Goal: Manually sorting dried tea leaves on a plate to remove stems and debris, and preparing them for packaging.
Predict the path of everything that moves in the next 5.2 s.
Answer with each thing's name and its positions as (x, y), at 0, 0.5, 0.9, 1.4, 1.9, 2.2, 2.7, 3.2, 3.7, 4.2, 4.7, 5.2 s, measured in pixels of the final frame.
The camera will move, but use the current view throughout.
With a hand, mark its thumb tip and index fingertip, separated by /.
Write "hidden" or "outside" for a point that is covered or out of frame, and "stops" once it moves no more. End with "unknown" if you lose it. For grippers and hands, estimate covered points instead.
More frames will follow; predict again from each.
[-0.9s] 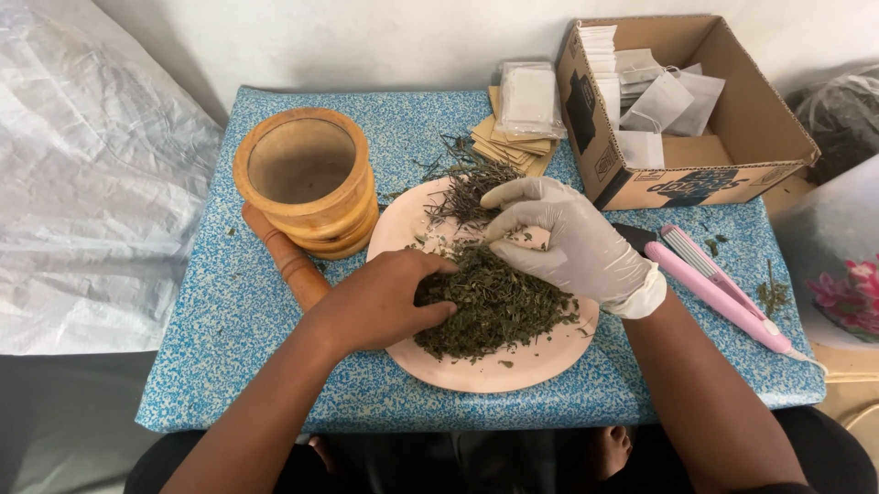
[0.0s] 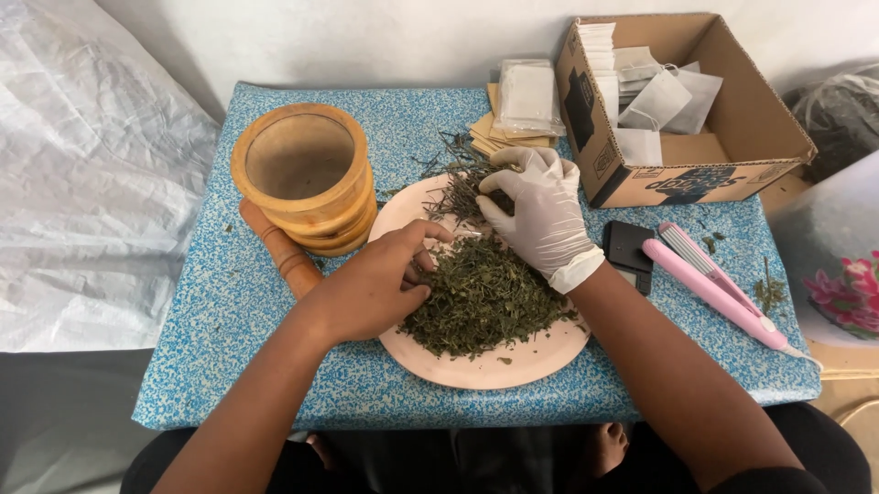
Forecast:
small tea sprig: hidden hidden hidden hidden hidden hidden hidden hidden hidden (519, 282) (493, 249) (476, 240)
left hand: (424, 290)/(444, 236) (432, 275)/(446, 230) (433, 264)/(446, 225) (441, 258)/(453, 219) (435, 248)/(442, 216) (439, 255)/(445, 250) (448, 259)/(451, 265) (462, 264)/(465, 271) (465, 263)/(465, 273) (467, 261)/(473, 267) (471, 264)/(483, 263) (462, 252)/(469, 251)
right hand: (480, 203)/(485, 194) (475, 267)/(453, 246) (471, 278)/(460, 265) (452, 257)/(444, 236) (471, 245)/(468, 240) (476, 233)/(473, 234) (476, 264)/(469, 247) (501, 287)/(494, 284) (526, 309)/(505, 299) (519, 285)/(514, 282) (500, 255)/(498, 244) (488, 243)/(478, 228)

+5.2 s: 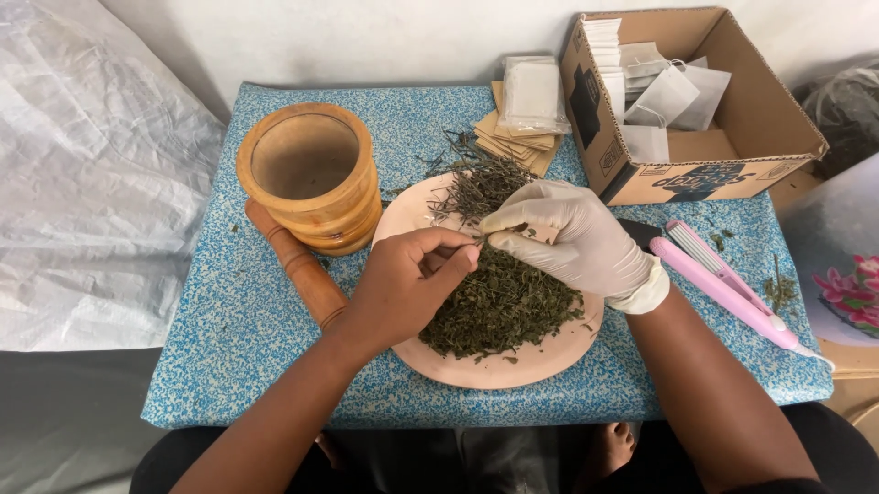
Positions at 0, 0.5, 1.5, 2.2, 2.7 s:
small tea sprig: (481, 239) (477, 201) hidden hidden hidden
left hand: (467, 250)/(474, 250) (443, 243)/(447, 232) (469, 347)/(464, 265) (450, 302)/(459, 264) (496, 313)/(485, 265)
right hand: (493, 241)/(483, 227) (479, 204)/(477, 193) (521, 329)/(500, 264) (514, 283)/(491, 254) (497, 299)/(531, 286)

